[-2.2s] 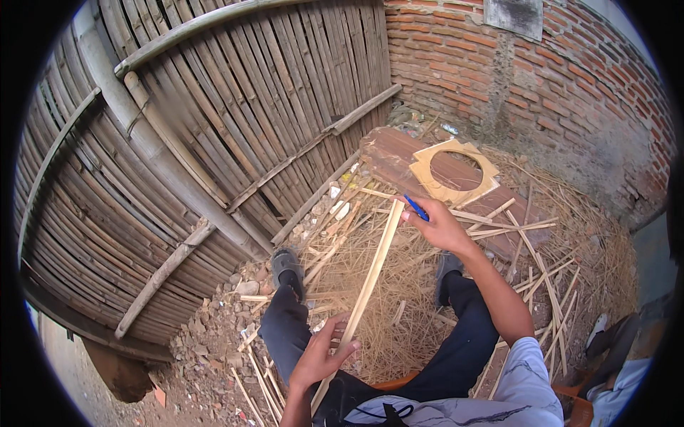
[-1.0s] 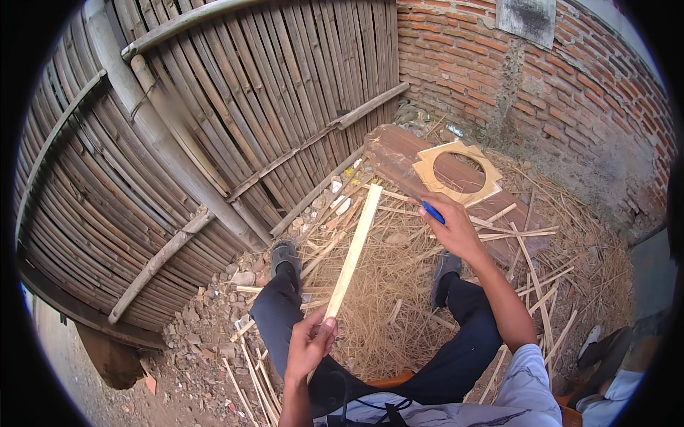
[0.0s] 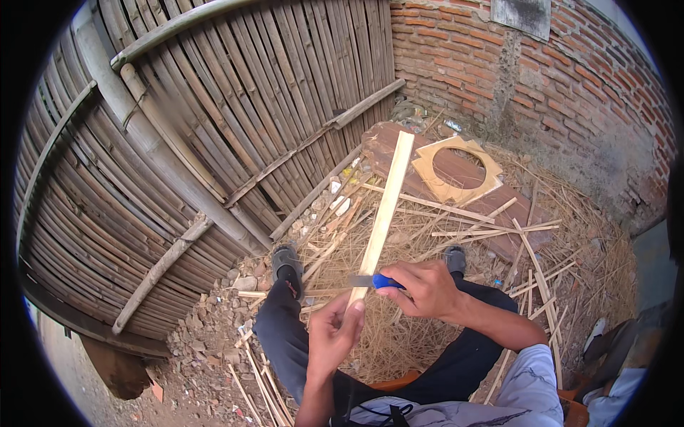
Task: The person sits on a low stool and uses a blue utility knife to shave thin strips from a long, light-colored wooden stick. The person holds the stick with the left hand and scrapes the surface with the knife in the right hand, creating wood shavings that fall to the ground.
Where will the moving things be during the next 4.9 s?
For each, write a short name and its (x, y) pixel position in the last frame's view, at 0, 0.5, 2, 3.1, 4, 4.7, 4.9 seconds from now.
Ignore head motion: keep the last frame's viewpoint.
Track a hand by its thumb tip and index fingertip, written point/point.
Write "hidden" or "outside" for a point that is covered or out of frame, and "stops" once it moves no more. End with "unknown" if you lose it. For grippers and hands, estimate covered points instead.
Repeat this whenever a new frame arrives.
long pale bamboo strip: (376, 240) (376, 236) (339, 271) (362, 259) (369, 207) (372, 214) (385, 242)
blue utility knife: (382, 282) (380, 282) (418, 222) (415, 221) (366, 294) (386, 258) (448, 193)
left hand: (361, 303)/(366, 289) (362, 295)/(370, 289) (329, 313)/(340, 307) (331, 317)/(342, 324) (341, 303)/(356, 313) (342, 312)/(357, 328) (347, 326)/(359, 341)
right hand: (379, 292)/(384, 275) (378, 292)/(382, 277) (405, 230)/(412, 217) (413, 228)/(407, 222) (364, 306)/(367, 288) (383, 263)/(389, 250) (431, 197)/(436, 194)

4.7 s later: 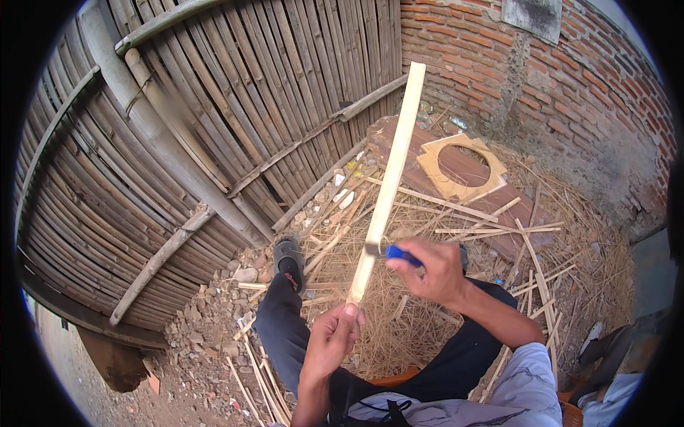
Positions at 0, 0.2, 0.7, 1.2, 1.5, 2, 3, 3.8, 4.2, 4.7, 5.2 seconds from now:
long pale bamboo strip: (383, 208) (394, 237) (377, 210) (375, 210) (373, 210) (358, 246) (365, 215) (364, 218) (376, 210) (375, 235) (384, 259)
blue utility knife: (397, 253) (459, 189) (373, 291) (372, 287) (370, 286) (436, 209) (372, 283) (406, 248) (370, 293) (407, 226) (448, 169)
left hand: (350, 307)/(364, 324) (353, 321)/(365, 337) (351, 304)/(357, 315) (350, 302)/(358, 316) (347, 303)/(355, 317) (336, 326)/(345, 342) (340, 304)/(357, 326) (333, 306)/(346, 328) (368, 305)/(356, 295) (358, 311)/(351, 320) (348, 332)/(341, 341)
right hand: (393, 258)/(399, 245) (443, 192)/(447, 190) (370, 301)/(377, 283) (369, 300)/(377, 282) (368, 298)/(374, 281) (427, 209)/(430, 206) (367, 297)/(372, 280) (397, 257)/(402, 244) (368, 303)/(369, 287) (398, 234)/(404, 224) (444, 170)/(448, 170)

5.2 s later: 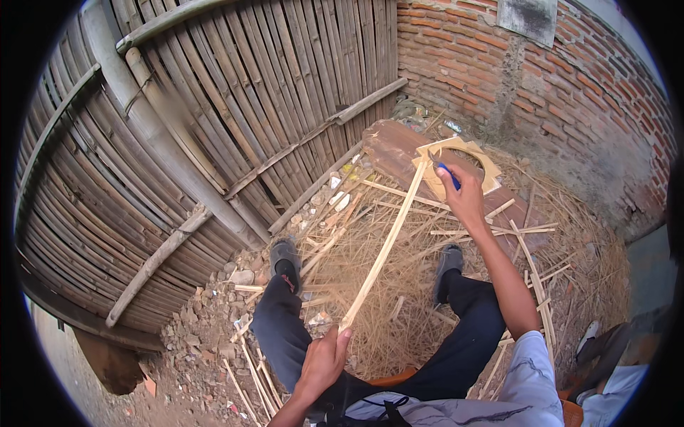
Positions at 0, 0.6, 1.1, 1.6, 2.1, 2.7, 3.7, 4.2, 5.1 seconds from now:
long pale bamboo strip: (383, 258) (347, 244) (370, 225) (376, 209) (378, 217) (379, 252) (387, 234) (383, 235) (380, 225)
blue utility knife: (445, 171) (424, 246) (421, 217) (371, 282) (374, 274) (428, 192) (425, 213) (428, 220) (393, 255)
left hand: (347, 331)/(340, 340) (331, 313)/(338, 333) (342, 300)/(354, 323) (357, 294)/(361, 299) (355, 296)/(355, 304) (342, 325)/(341, 337) (360, 324)/(343, 335) (360, 314)/(354, 316) (354, 312)/(347, 323)
right hand: (441, 171)/(445, 171) (423, 252)/(425, 246) (414, 224)/(416, 220) (369, 293)/(372, 277) (372, 280)/(376, 268) (418, 197)/(423, 194) (399, 227)/(394, 217) (395, 235)/(398, 218) (386, 266)/(391, 249)

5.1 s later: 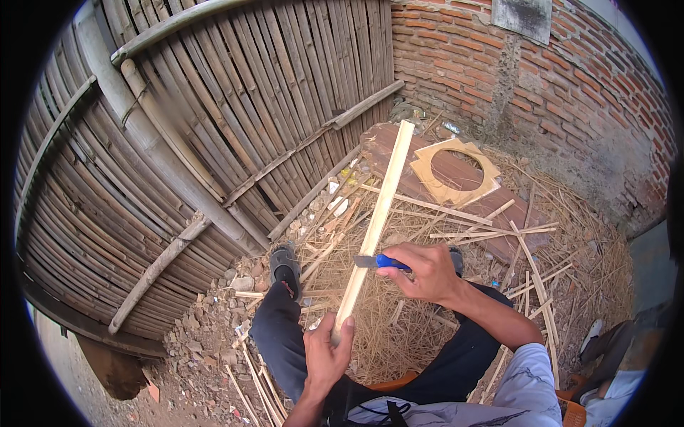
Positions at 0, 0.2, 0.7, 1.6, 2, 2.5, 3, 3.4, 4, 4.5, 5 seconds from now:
long pale bamboo strip: (374, 232) (369, 238) (361, 283) (373, 220) (374, 219) (364, 253) (376, 225) (376, 221) (375, 226) (379, 269) (330, 283)
blue utility knife: (386, 262) (383, 258) (471, 158) (373, 278) (375, 276) (448, 200) (375, 286) (372, 292) (381, 277) (428, 200) (446, 195)
left hand: (349, 319)/(343, 329) (344, 323)/(338, 333) (330, 353)/(325, 360) (353, 306)/(345, 316) (353, 308)/(345, 318) (342, 332)/(336, 341) (355, 315)/(349, 321) (355, 310)/(363, 307) (353, 313)/(356, 315) (348, 341)/(347, 351) (317, 342)/(322, 350)
right hand: (379, 273)/(384, 256) (382, 264)/(387, 247) (456, 162)/(459, 162) (368, 290)/(375, 273) (370, 286)/(378, 271) (438, 201)/(443, 198) (370, 296)/(376, 279) (369, 303)/(375, 285) (374, 290)/(381, 273) (417, 207)/(424, 200) (440, 198)/(447, 192)

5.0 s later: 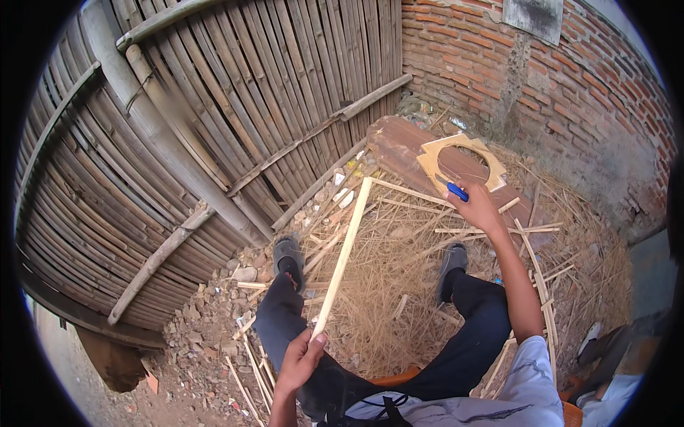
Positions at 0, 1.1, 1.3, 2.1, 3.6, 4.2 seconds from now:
long pale bamboo strip: (337, 275) (407, 240) (408, 241) (403, 205) (399, 222) (397, 231)
blue utility knife: (455, 190) (444, 213) (448, 207) (398, 276) (425, 225) (423, 225)
left hand: (323, 336)/(327, 344) (364, 318)/(357, 294) (366, 323)/(357, 294) (353, 309)/(353, 292) (361, 312)/(359, 293) (354, 313)/(350, 295)
right hand: (449, 192)/(456, 187) (418, 218)/(408, 214) (424, 213)/(413, 210) (393, 288)/(399, 265) (414, 235)/(422, 220) (417, 229)/(423, 217)

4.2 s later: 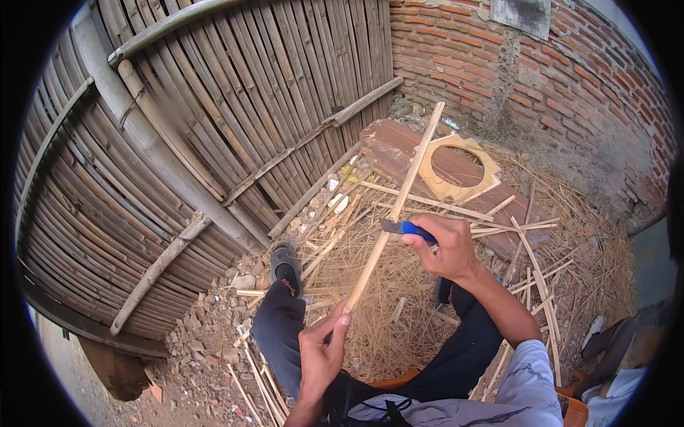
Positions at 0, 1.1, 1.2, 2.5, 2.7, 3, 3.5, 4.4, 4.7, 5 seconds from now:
long pale bamboo strip: (386, 235) (380, 212) (382, 212) (385, 258) (385, 284) (351, 263) (370, 230) (380, 213) (381, 215) (385, 232)
blue utility knife: (410, 228) (369, 287) (368, 287) (440, 185) (491, 156) (438, 187) (408, 255) (373, 281) (380, 266) (402, 226)
left hand: (346, 318)/(342, 300) (351, 304)/(360, 304) (352, 304)/(358, 302) (343, 334)/(355, 337) (338, 352)/(348, 356) (319, 334)/(340, 343) (341, 316)/(359, 326) (351, 300)/(359, 309) (350, 304)/(356, 313) (349, 317)/(352, 325)
right hand: (404, 233)/(411, 220) (366, 299)/(373, 280) (365, 300)/(373, 281) (434, 187)/(438, 183) (484, 152)/(483, 155) (434, 190)/(429, 190) (406, 266)/(412, 255) (369, 293)/(375, 275) (375, 277)/(382, 263) (395, 236)/(403, 226)

